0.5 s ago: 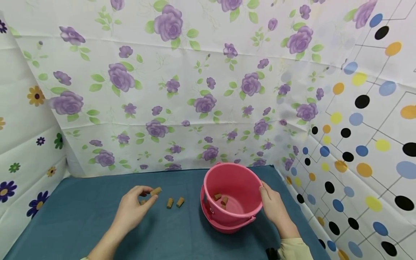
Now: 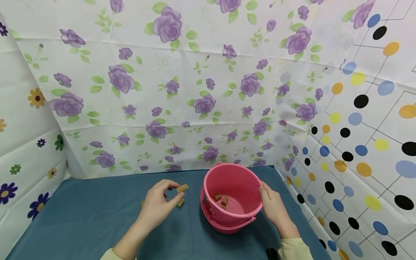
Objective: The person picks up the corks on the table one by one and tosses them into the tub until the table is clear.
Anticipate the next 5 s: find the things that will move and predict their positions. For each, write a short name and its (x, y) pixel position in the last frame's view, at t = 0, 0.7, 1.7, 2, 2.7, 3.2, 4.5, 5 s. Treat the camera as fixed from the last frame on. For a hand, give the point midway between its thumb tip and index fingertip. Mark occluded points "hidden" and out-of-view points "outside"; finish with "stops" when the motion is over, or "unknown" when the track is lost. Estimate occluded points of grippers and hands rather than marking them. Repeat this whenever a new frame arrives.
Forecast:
brown cork: (183, 188) (202, 187) (219, 189) (225, 190) hidden hidden hidden hidden
left hand: (181, 189) (200, 188) (215, 190) (222, 191) (236, 190) (231, 189) (220, 191) (200, 195)

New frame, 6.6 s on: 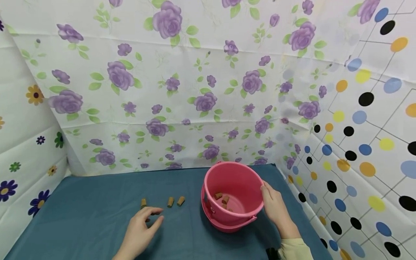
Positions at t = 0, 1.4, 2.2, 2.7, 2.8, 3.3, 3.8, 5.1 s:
brown cork: (144, 203) (144, 203) (143, 203) (143, 203) (143, 203) (145, 201) (149, 198) (157, 196)
left hand: (164, 211) (141, 202) (144, 205) (144, 206) (143, 206) (145, 202) (148, 199) (157, 197)

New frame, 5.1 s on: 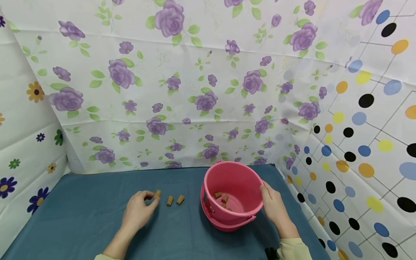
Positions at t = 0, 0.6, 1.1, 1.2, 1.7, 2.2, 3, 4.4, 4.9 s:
brown cork: (157, 195) (162, 194) (169, 194) (171, 193) (178, 192) (178, 193) (184, 193) (208, 187) (215, 187)
left hand: (157, 196) (163, 196) (169, 195) (171, 195) (178, 194) (178, 195) (183, 194) (206, 189) (213, 189)

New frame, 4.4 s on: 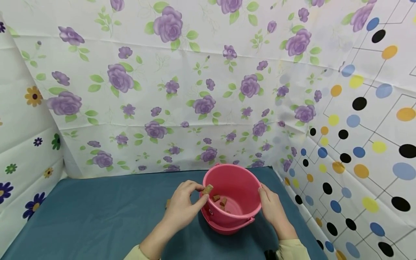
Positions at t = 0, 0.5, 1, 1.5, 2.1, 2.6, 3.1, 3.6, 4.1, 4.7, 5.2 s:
brown cork: (207, 190) (214, 189) (222, 191) (229, 190) (239, 193) (230, 211) stops
left hand: (205, 191) (212, 191) (220, 193) (227, 193) (236, 191) (226, 190) (213, 189) (192, 194) (179, 200) (166, 205) (169, 203)

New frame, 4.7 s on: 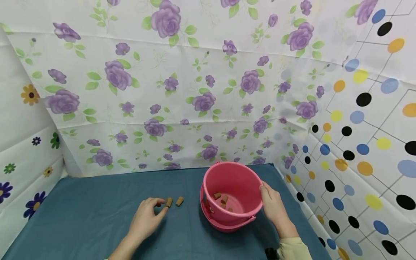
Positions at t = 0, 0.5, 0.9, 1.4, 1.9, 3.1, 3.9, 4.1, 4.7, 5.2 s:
brown cork: (169, 202) (169, 202) (169, 201) (169, 202) (170, 203) (169, 203) (170, 200) (171, 199) (180, 193) (187, 190)
left hand: (167, 203) (169, 201) (169, 198) (168, 202) (168, 203) (168, 203) (169, 200) (170, 199) (180, 193) (187, 190)

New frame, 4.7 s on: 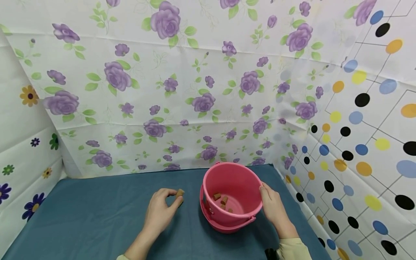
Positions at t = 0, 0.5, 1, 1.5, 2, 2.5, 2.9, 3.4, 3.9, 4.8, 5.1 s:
brown cork: (179, 194) (187, 191) (191, 191) (193, 191) (193, 187) (208, 183) (225, 186) (232, 188) hidden hidden hidden
left hand: (180, 194) (186, 190) (190, 191) (192, 191) (193, 188) (207, 184) (223, 186) (230, 189) (236, 186) (224, 182) (216, 179)

